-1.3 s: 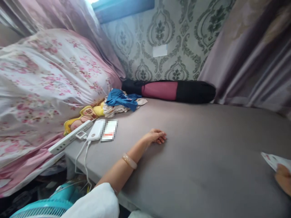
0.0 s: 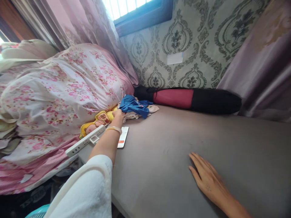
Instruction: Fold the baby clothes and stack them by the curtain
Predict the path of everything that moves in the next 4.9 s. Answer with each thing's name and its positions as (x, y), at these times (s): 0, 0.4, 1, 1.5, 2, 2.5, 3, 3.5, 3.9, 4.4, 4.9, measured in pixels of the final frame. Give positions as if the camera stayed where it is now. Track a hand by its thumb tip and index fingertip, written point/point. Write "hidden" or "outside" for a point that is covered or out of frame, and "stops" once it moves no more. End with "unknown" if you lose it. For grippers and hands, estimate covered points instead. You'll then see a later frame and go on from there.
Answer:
blue Pepsi T-shirt: (135, 106) (135, 106) (140, 105) (149, 109) (163, 124) (200, 143) (211, 148) (226, 165) (231, 168) (225, 172) (224, 173)
right hand: (192, 167)/(190, 155) (190, 167)/(188, 156) (190, 167)/(188, 157) (190, 166)/(187, 156) (191, 167)/(187, 156) (204, 152)/(206, 137) (253, 135)/(245, 131) (271, 144)/(260, 145) (276, 155)/(264, 153) (253, 154)/(246, 151) (253, 151)/(246, 151)

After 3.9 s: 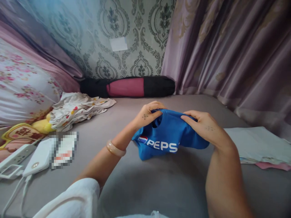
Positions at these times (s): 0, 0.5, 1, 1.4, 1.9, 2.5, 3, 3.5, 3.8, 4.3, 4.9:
blue Pepsi T-shirt: (165, 134) (161, 139) (162, 139) (164, 136) (166, 136) (167, 135) (161, 137) (150, 140) (146, 129) (142, 103) (143, 96)
left hand: (164, 112)/(167, 112) (170, 117)/(171, 118) (166, 117)/(165, 115) (150, 129)/(149, 126) (144, 120)/(147, 117) (151, 120)/(151, 115) (139, 115)/(139, 115) (122, 124)/(121, 125) (103, 103)/(108, 103) (86, 51)/(92, 55) (109, 64)/(108, 66)
right hand: (182, 116)/(178, 117) (172, 120)/(170, 119) (174, 118)/(172, 119) (180, 112)/(180, 116) (183, 111)/(183, 115) (188, 112)/(187, 116) (178, 116)/(178, 120) (172, 117)/(172, 117) (185, 111)/(177, 104) (191, 51)/(186, 56) (190, 51)/(185, 58)

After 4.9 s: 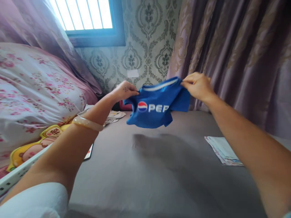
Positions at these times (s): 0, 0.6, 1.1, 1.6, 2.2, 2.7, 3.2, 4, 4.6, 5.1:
blue Pepsi T-shirt: (154, 106) (151, 106) (155, 111) (154, 108) (154, 122) (154, 159) (152, 157) (152, 153) (152, 151) (152, 149)
left hand: (136, 87)/(134, 88) (132, 82)/(131, 81) (131, 81)/(134, 80) (126, 74)/(128, 76) (122, 73)/(123, 72) (136, 118)/(136, 119) (138, 119)/(138, 120) (144, 121)/(143, 121) (143, 120)/(142, 121) (133, 121)/(129, 123)
right hand: (181, 82)/(179, 85) (176, 82)/(174, 85) (178, 81)/(176, 85) (185, 78)/(183, 79) (189, 78)/(185, 82) (168, 119)/(168, 121) (165, 121)/(165, 123) (159, 121)/(159, 121) (159, 120)/(159, 121) (174, 125)/(176, 127)

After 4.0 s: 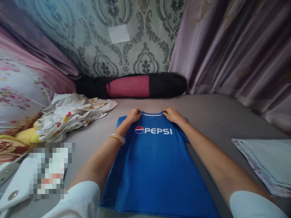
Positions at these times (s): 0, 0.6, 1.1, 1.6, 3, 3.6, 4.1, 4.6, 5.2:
left hand: (141, 113)/(140, 113) (141, 112)/(139, 112) (125, 117)/(121, 119) (122, 115)/(119, 116) (119, 165)/(111, 171) (118, 175)/(108, 178) (115, 173)/(108, 172) (166, 171)/(168, 155) (143, 124)/(138, 118)
right hand: (163, 112)/(163, 112) (163, 112)/(164, 112) (185, 118)/(187, 121) unknown

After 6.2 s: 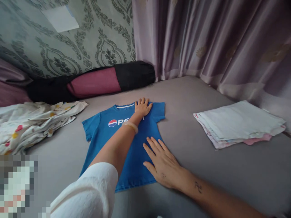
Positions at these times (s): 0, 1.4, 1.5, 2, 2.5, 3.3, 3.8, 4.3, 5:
blue Pepsi T-shirt: (127, 142) (127, 143) (127, 143) (126, 143) (126, 145) (122, 145) (120, 143) (122, 142) (122, 141)
left hand: (152, 103)/(149, 99) (163, 115)/(161, 112) (165, 115)/(162, 113) (161, 113)/(162, 112) (146, 106)/(145, 108) (137, 117)/(135, 111) (135, 118)/(137, 112) (135, 118)/(136, 113) (133, 118)/(135, 113)
right hand: (145, 162)/(144, 144) (158, 149)/(162, 151) (158, 151)/(161, 152) (161, 158)/(161, 156) (159, 160)/(154, 149) (154, 156)/(147, 146) (147, 138)/(146, 126) (143, 113)/(143, 107) (136, 109)/(140, 103)

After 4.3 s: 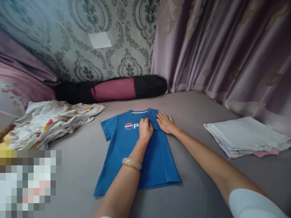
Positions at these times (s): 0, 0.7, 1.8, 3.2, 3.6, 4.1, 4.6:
left hand: (149, 123)/(150, 119) (147, 124)/(149, 119) (147, 122)/(149, 117) (152, 124)/(152, 120) (147, 123)/(150, 121) (141, 121)/(143, 117) (141, 120)/(141, 117)
right hand: (157, 120)/(156, 115) (150, 116)/(152, 111) (153, 142)/(155, 131) (159, 121)/(157, 117) (152, 115)/(151, 111) (145, 117)/(150, 112) (144, 120)/(149, 114)

